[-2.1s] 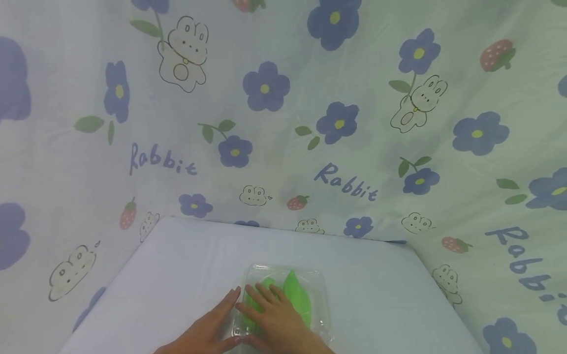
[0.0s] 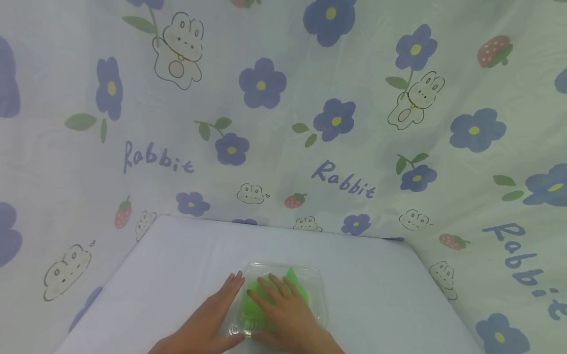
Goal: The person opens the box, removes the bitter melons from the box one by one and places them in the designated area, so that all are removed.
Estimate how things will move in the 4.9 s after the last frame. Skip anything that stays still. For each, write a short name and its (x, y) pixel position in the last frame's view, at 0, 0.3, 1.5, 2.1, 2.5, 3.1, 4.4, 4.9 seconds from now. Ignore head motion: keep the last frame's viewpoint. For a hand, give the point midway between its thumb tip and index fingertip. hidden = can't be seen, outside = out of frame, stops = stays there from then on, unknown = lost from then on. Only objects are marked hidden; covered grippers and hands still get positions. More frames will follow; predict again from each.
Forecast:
left hand: (239, 309) (266, 305) (320, 317) stops
right hand: (242, 316) (274, 316) (316, 321) (316, 324) (316, 325) (316, 326) stops

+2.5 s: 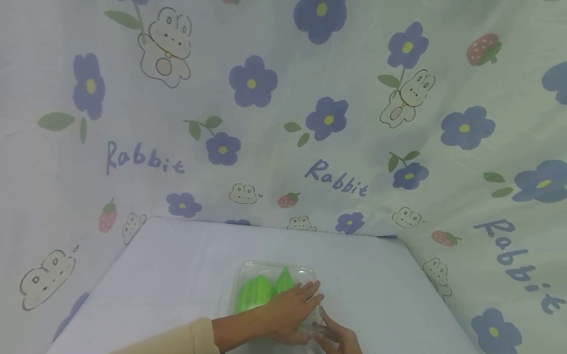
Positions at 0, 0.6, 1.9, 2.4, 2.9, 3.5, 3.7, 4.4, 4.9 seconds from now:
right hand: (310, 326) (310, 327) (311, 332) (311, 331) (312, 330) (314, 324) (316, 322) (321, 301) (323, 282)

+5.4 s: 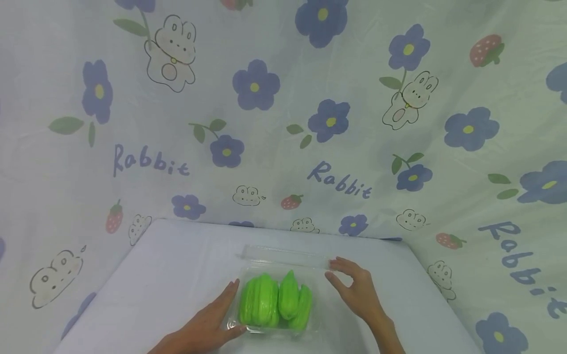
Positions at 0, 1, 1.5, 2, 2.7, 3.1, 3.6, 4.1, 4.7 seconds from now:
clear plastic clamshell box: (280, 292) (280, 286) stops
right hand: (324, 273) (318, 260) (315, 256) (314, 256) (312, 258) (311, 260) (311, 262) (310, 263) (319, 259)

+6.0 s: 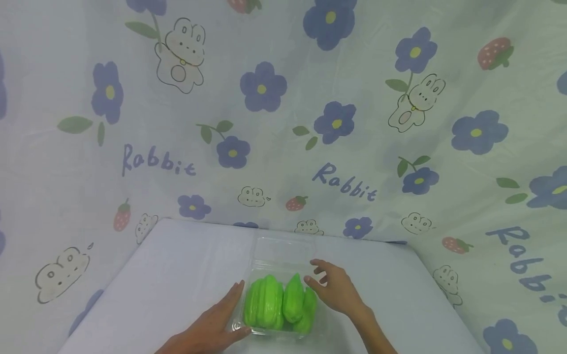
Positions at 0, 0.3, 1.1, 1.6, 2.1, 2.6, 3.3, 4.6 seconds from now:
green bitter melon: (294, 298) (294, 298) (293, 298) (292, 297) (290, 297) (292, 297) (305, 292) (342, 306)
right hand: (302, 274) (294, 282) (282, 293) (282, 298) (281, 300) (289, 299) (302, 296) (340, 310)

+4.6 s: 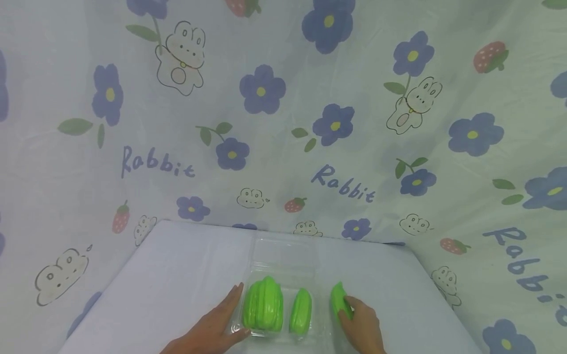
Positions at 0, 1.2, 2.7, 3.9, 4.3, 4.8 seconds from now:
green bitter melon: (270, 301) (270, 301) (270, 301) (276, 299) (295, 290) (319, 290)
right hand: (339, 311) (341, 312) (270, 289) (274, 289) (291, 281) (318, 282)

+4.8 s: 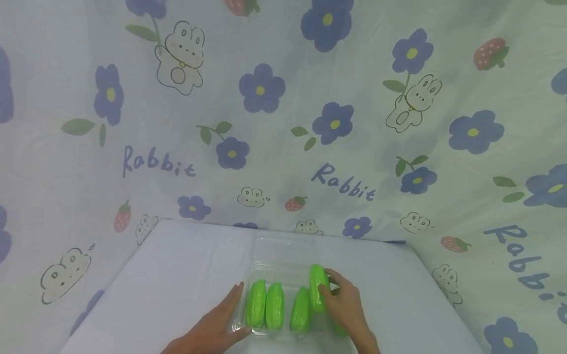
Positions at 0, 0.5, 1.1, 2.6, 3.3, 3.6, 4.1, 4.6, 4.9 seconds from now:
green bitter melon: (319, 288) (343, 290) (356, 297) (355, 309) stops
right hand: (318, 280) (344, 283) (358, 289) (356, 293) (316, 282) (295, 283) (274, 291) (267, 296) (266, 298)

